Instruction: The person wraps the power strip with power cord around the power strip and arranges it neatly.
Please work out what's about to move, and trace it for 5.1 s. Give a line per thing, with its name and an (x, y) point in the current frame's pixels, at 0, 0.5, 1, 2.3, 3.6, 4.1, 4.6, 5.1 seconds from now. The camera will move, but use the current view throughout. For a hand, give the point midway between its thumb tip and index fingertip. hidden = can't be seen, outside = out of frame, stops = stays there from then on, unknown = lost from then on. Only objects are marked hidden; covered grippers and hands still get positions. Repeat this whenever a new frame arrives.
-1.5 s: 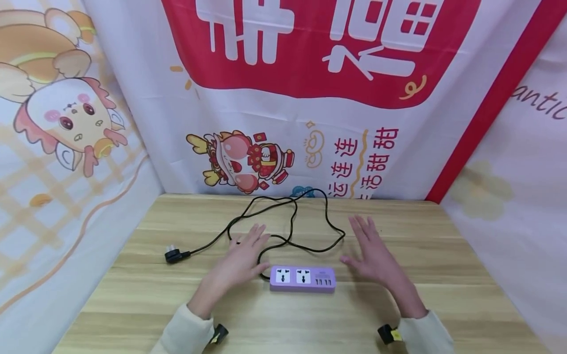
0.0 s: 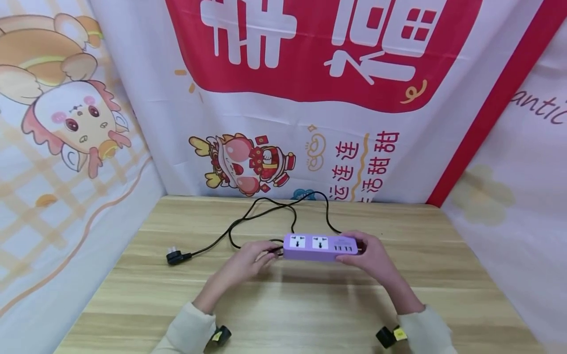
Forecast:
purple power strip with black cord: (320, 247) (326, 218) (319, 214) (305, 247) (312, 211) (320, 201) (324, 203) (321, 212)
left hand: (275, 253) (279, 246) (293, 249) (289, 223) (283, 222) (284, 231) (288, 240) (285, 234)
right hand: (333, 246) (338, 220) (330, 217) (317, 244) (322, 214) (331, 207) (336, 208) (335, 212)

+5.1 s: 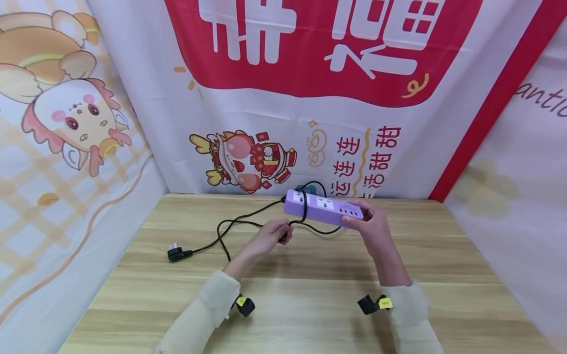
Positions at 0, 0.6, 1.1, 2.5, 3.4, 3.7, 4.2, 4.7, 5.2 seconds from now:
purple power strip with black cord: (322, 208) (315, 230) (310, 233) (312, 213) (325, 202) (329, 200) (320, 208) (313, 228) (305, 243)
left hand: (286, 231) (286, 221) (280, 215) (284, 205) (302, 235) (300, 239) (293, 236) (281, 227) (283, 222)
right hand: (337, 209) (329, 224) (322, 230) (322, 214) (338, 204) (342, 204) (334, 208) (327, 221) (318, 237)

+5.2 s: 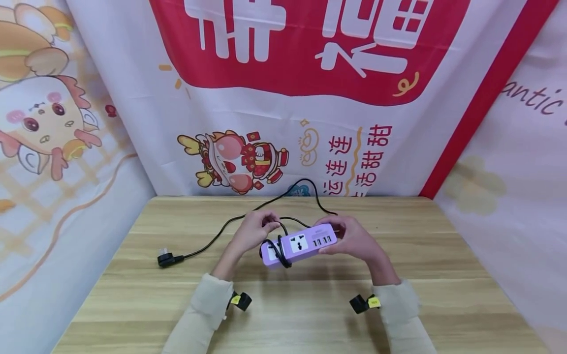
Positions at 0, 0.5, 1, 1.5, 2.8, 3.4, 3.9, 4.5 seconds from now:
purple power strip with black cord: (299, 245) (303, 235) (309, 219) (312, 212) (318, 204) (309, 214) (302, 239) (296, 253)
left hand: (276, 224) (276, 219) (281, 217) (289, 223) (298, 246) (287, 240) (283, 244) (272, 235)
right hand: (312, 239) (314, 232) (320, 220) (324, 213) (333, 205) (324, 212) (317, 230) (309, 243)

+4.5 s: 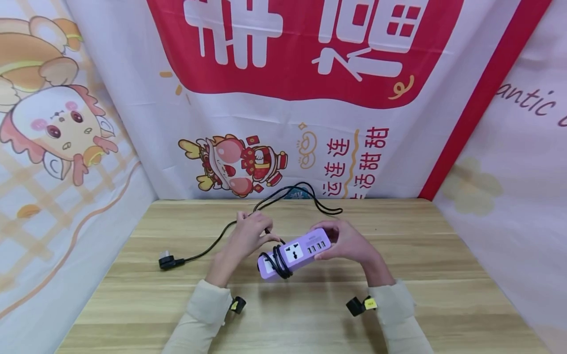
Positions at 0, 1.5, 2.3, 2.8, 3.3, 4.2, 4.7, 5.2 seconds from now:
purple power strip with black cord: (294, 254) (299, 232) (308, 216) (317, 204) (318, 201) (308, 217) (305, 243) (299, 254)
left hand: (271, 237) (274, 224) (284, 226) (297, 236) (298, 246) (286, 243) (280, 240) (279, 236)
right hand: (307, 244) (308, 230) (320, 216) (330, 206) (334, 205) (324, 213) (318, 232) (313, 244)

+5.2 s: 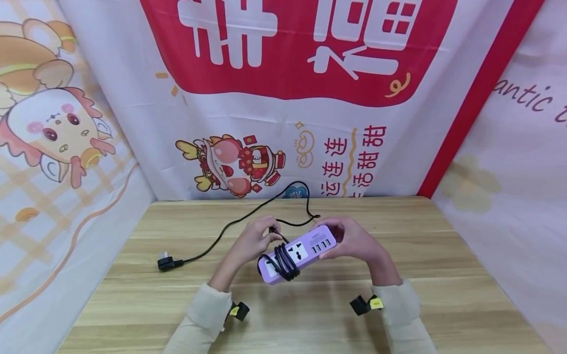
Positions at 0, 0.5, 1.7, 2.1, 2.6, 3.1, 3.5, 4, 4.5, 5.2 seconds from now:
purple power strip with black cord: (297, 254) (293, 249) (296, 224) (300, 218) (308, 210) (315, 204) (309, 205) (306, 208) (298, 217) (288, 245)
left hand: (277, 236) (275, 232) (273, 230) (277, 238) (291, 244) (292, 245) (290, 242) (285, 242) (279, 233) (276, 237)
right hand: (310, 243) (304, 241) (306, 224) (310, 219) (320, 211) (329, 205) (325, 205) (323, 207) (315, 213) (301, 233)

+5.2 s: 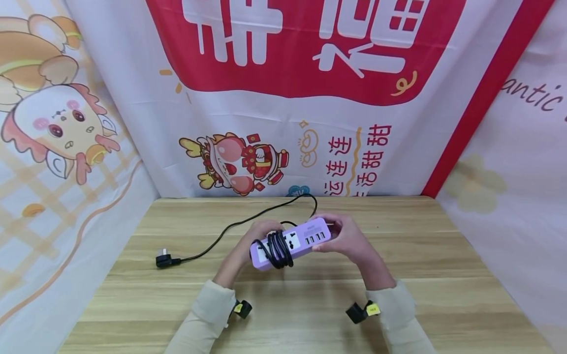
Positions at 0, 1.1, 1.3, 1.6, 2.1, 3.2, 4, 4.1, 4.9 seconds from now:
purple power strip with black cord: (291, 244) (291, 256) (291, 255) (288, 251) (287, 248) (287, 237) (287, 239) (286, 240) (290, 229)
left hand: (280, 236) (278, 236) (277, 237) (276, 236) (276, 232) (277, 223) stops
right hand: (306, 232) (302, 246) (300, 247) (297, 244) (296, 242) (295, 235) (293, 238) (292, 239) (301, 228)

